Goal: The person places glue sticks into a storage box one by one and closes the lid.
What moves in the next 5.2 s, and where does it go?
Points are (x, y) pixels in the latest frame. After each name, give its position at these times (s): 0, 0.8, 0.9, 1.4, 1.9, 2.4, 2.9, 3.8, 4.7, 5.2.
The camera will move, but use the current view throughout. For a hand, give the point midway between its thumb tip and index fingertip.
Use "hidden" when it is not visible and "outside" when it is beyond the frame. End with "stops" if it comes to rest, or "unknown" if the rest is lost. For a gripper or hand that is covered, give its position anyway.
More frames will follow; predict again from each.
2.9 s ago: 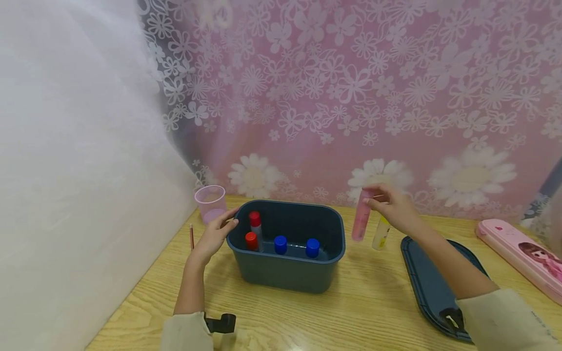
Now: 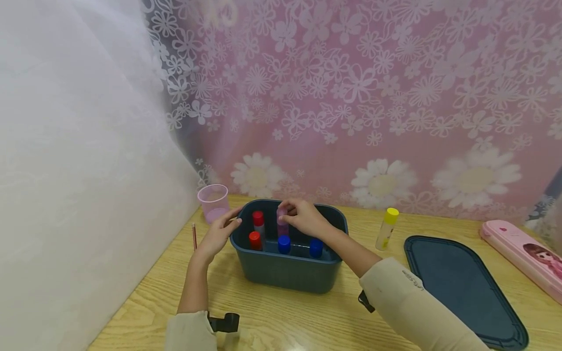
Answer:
yellow-capped glue stick: (386, 229) (386, 229) (386, 229) (386, 229) (386, 229) (386, 229) (391, 229) (385, 204) (346, 194) (324, 202)
right hand: (284, 214) (286, 219) (287, 219) (317, 198) (387, 190) (397, 210) (394, 213) (388, 183) (351, 172) (330, 181)

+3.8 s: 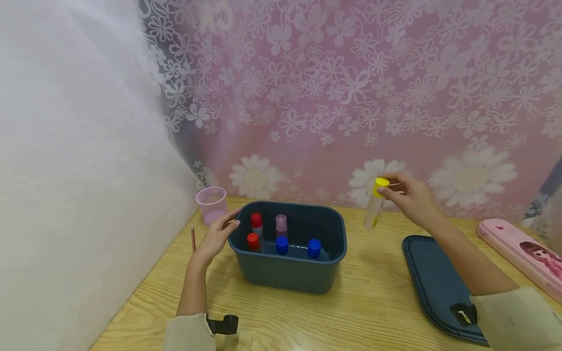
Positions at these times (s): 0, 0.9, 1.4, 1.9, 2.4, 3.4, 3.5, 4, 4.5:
yellow-capped glue stick: (376, 204) (339, 194) (319, 202) (312, 214) (309, 224) (310, 233) stops
right hand: (383, 183) (346, 172) (326, 182) (317, 194) (313, 208) (312, 223) (312, 223) (314, 224) (352, 214)

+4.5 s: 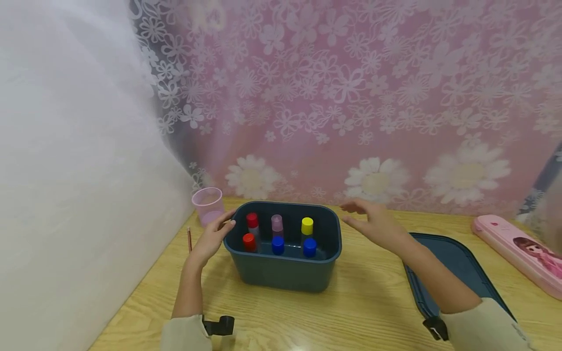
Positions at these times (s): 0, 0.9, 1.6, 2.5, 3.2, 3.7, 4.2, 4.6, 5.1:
dark blue storage box lid: (457, 282) (457, 282) (457, 282) (457, 282) (457, 276) (458, 271) (456, 260) (454, 250) (437, 229)
right hand: (346, 213) (486, 261) (503, 289) (507, 299) unknown

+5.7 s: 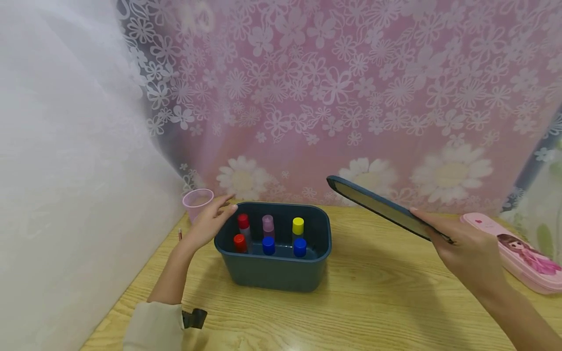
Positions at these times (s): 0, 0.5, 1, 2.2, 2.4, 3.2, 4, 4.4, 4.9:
dark blue storage box lid: (388, 210) (351, 199) (327, 198) (297, 200) (295, 203) (279, 216) (272, 227) stops
left hand: (243, 200) (271, 188) (278, 194) (256, 210) (254, 211) (235, 222) (232, 232) stops
right hand: (422, 219) (389, 211) (360, 212) (342, 206) (339, 207) (322, 225) (315, 236) stops

